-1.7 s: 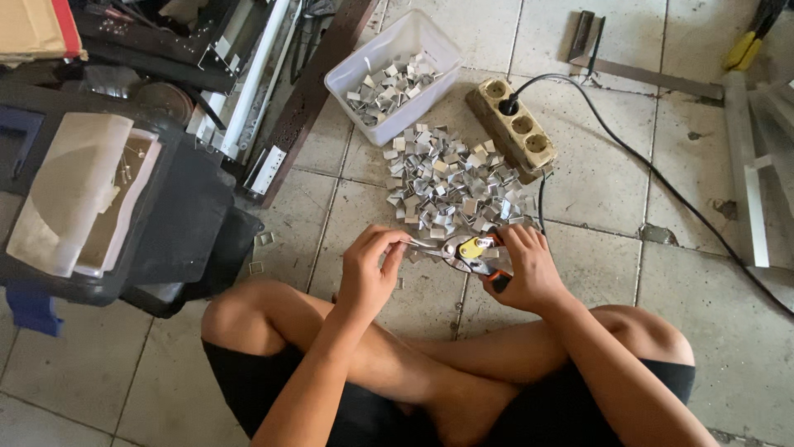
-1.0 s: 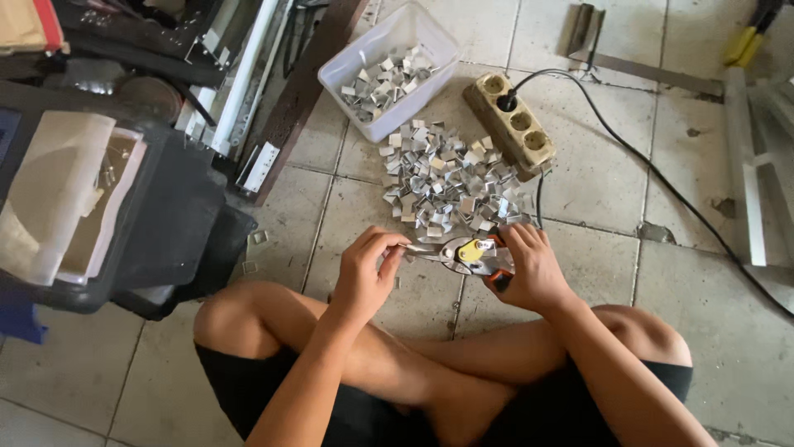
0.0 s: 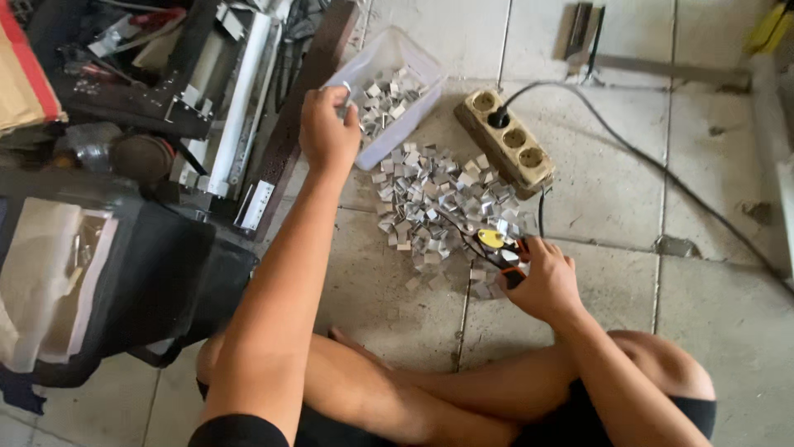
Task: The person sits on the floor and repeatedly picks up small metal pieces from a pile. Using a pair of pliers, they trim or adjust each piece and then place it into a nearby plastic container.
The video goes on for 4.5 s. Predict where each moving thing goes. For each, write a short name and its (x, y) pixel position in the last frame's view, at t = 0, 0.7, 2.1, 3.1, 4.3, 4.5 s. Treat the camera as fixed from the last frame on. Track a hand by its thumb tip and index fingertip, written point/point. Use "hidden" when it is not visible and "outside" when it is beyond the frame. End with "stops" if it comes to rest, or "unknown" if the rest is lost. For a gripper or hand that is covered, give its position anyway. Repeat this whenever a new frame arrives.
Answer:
yellow and orange metal snips: (491, 243) (482, 249) (475, 264) (469, 285) (488, 249) (486, 250)
small metal bracket: hidden (397, 244) (391, 270) (393, 294) (353, 117) (347, 92)
left hand: (355, 111)/(346, 101) (402, 250)/(396, 247) (380, 269)/(392, 255) (387, 291)/(393, 294) (376, 161)/(374, 162) (363, 106)/(351, 99)
right hand: (500, 281)/(522, 256) (497, 289)/(515, 257) (493, 295)/(505, 261) (497, 303)/(505, 286) (510, 278)/(521, 242) (504, 275)/(516, 239)

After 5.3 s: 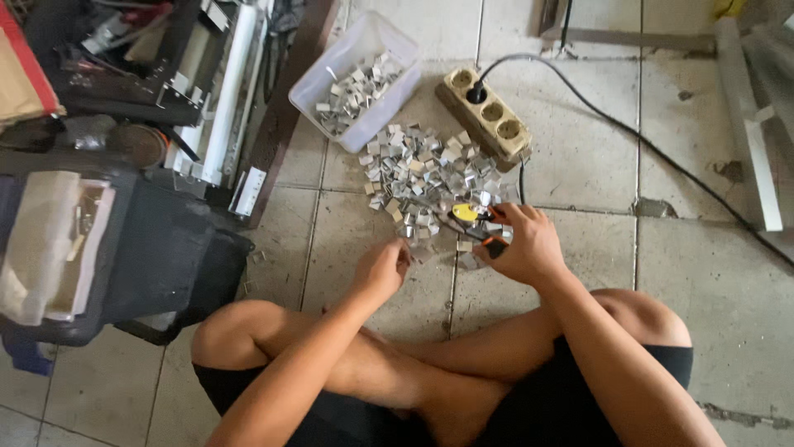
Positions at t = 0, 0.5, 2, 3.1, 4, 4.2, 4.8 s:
yellow and orange metal snips: (466, 217) (448, 247) (457, 255) (465, 222) (453, 244) stops
small metal bracket: (408, 255) (375, 250) (379, 258) hidden hidden hidden hidden
small metal bracket: hidden hidden hidden (377, 202) (366, 242) (375, 237) (375, 242)
left hand: (405, 263)/(405, 263) (375, 251)/(374, 247) (376, 263)/(374, 263) (384, 206)/(382, 199) (377, 243)/(370, 224) (371, 237)/(364, 230) (375, 243)/(368, 244)
right hand: (479, 253)/(493, 211) (461, 273)/(470, 227) (480, 261)/(487, 252) (475, 260)/(490, 218) (462, 277)/(477, 229) (460, 276)/(476, 230) (458, 276)/(476, 247)

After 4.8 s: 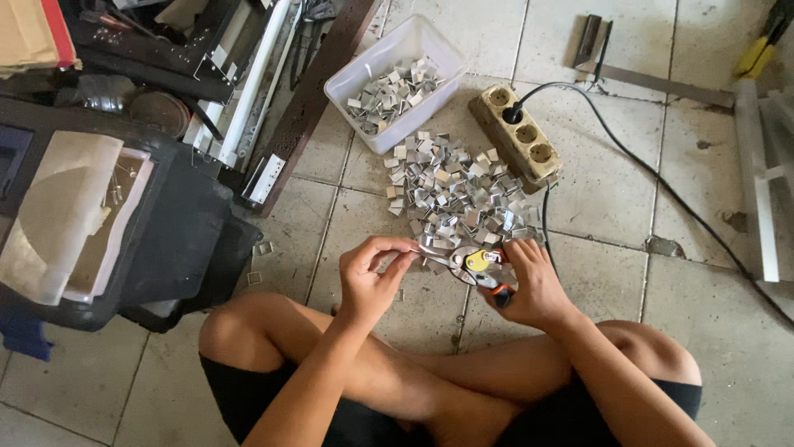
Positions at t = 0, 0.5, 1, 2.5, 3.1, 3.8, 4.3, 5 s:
yellow and orange metal snips: (478, 263) (479, 267) (480, 268) (492, 238) (532, 215) (527, 218) (513, 225) (500, 271)
clear plastic container: (395, 84) (395, 84) (395, 84) (353, 171) (364, 180) stops
small metal bracket: hidden hidden hidden hidden hidden (429, 274) (446, 272) (420, 262)
left hand: (418, 251)/(412, 251) (421, 252)/(417, 252) (425, 255)/(420, 254) (378, 239)/(369, 242) (407, 246)/(399, 235) (437, 281)/(425, 272) (445, 276)/(451, 270) (415, 260)/(416, 256)
right hand: (480, 292)/(503, 265) (485, 290)/(507, 267) (486, 291)/(507, 269) (493, 286)/(518, 246) (512, 262)/(547, 234) (513, 265)/(545, 232) (507, 275)/(539, 237) (489, 314)/(521, 261)

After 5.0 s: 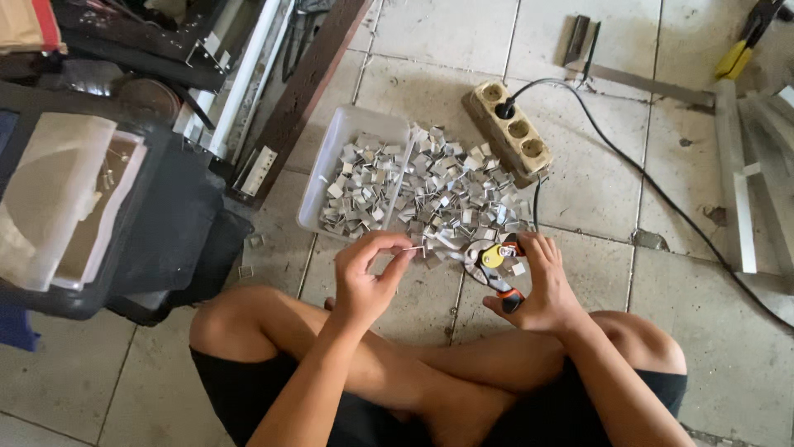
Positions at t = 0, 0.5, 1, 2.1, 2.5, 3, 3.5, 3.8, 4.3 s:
yellow and orange metal snips: (493, 261) (479, 276) (481, 272) (471, 273) (498, 231) (522, 213) (534, 209) (511, 216) (498, 225)
clear plastic container: (357, 174) (357, 174) (357, 174) (357, 174) (357, 174) (342, 166) stops
small metal bracket: (416, 250) (421, 264) (425, 269) (427, 256) hidden hidden hidden hidden hidden
small metal bracket: hidden hidden hidden hidden hidden hidden hidden (422, 230) (404, 226)
left hand: (411, 249)/(412, 244) (416, 259)/(421, 262) (421, 263)/(422, 265) (421, 254)/(424, 252) (390, 198)/(389, 198) (373, 220)/(368, 216) (432, 241)/(427, 225) (421, 239)/(421, 232) (407, 230)/(408, 228)
right hand: (483, 303)/(513, 251) (477, 304)/(500, 260) (494, 283)/(511, 275) (471, 304)/(490, 261) (493, 261)/(518, 249) (506, 254)/(536, 239) (518, 247)/(559, 206) (516, 249)/(531, 216) (505, 258)/(517, 246)

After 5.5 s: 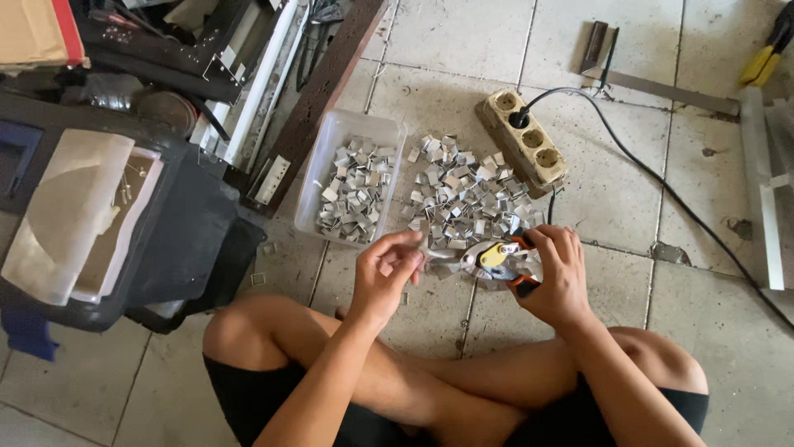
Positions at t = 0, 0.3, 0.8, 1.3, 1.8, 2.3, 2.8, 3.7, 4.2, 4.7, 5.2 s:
yellow and orange metal snips: (491, 258) (486, 263) (485, 261) (481, 266) (479, 265) (486, 255) (501, 240) (504, 236) (500, 239) (490, 254) (482, 257)
small metal bracket: (422, 246) (423, 260) (419, 259) (420, 261) (420, 257) (384, 219) hidden hidden hidden hidden hidden
left hand: (420, 257)/(422, 236) (421, 255)/(422, 253) (419, 259)/(416, 251) (417, 259)/(414, 251) (417, 257)/(415, 250) (385, 222)/(384, 217) (438, 258)/(441, 247) (438, 260)/(437, 258) (430, 234)/(428, 237) (418, 247)/(417, 249) (423, 247)/(418, 250)
right hand: (511, 274)/(526, 236) (511, 273)/(519, 244) (505, 272)/(524, 243) (500, 273)/(520, 264) (496, 280)/(515, 250) (518, 272)/(527, 239) (530, 268)/(548, 227) (522, 274)/(548, 228) (517, 279)/(541, 231) (500, 285)/(522, 241) (498, 285)/(513, 246)

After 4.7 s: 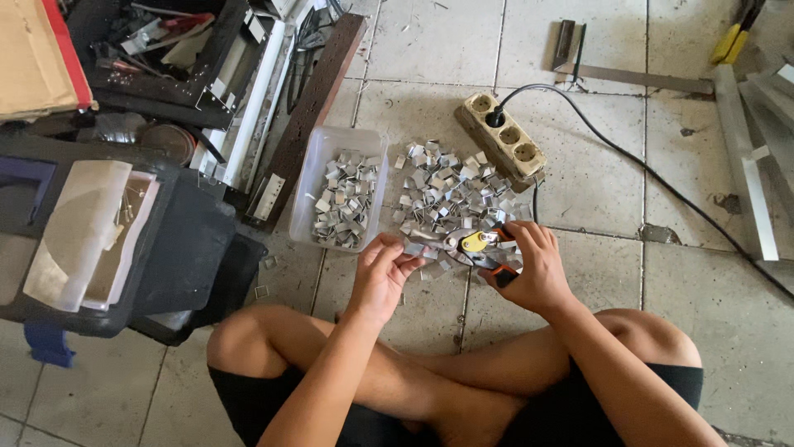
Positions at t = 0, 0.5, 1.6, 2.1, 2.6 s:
small metal bracket: (414, 248) (414, 249) (406, 250) (409, 244) (358, 212)
left hand: (402, 244)/(401, 246) (407, 244)/(402, 248) (399, 243)/(394, 248) (400, 240)/(395, 248) (360, 215)/(359, 216)
right hand: (486, 275)/(502, 231) (484, 276)/(494, 237) (486, 273)/(495, 249) (482, 273)/(495, 245) (491, 260)/(502, 239)

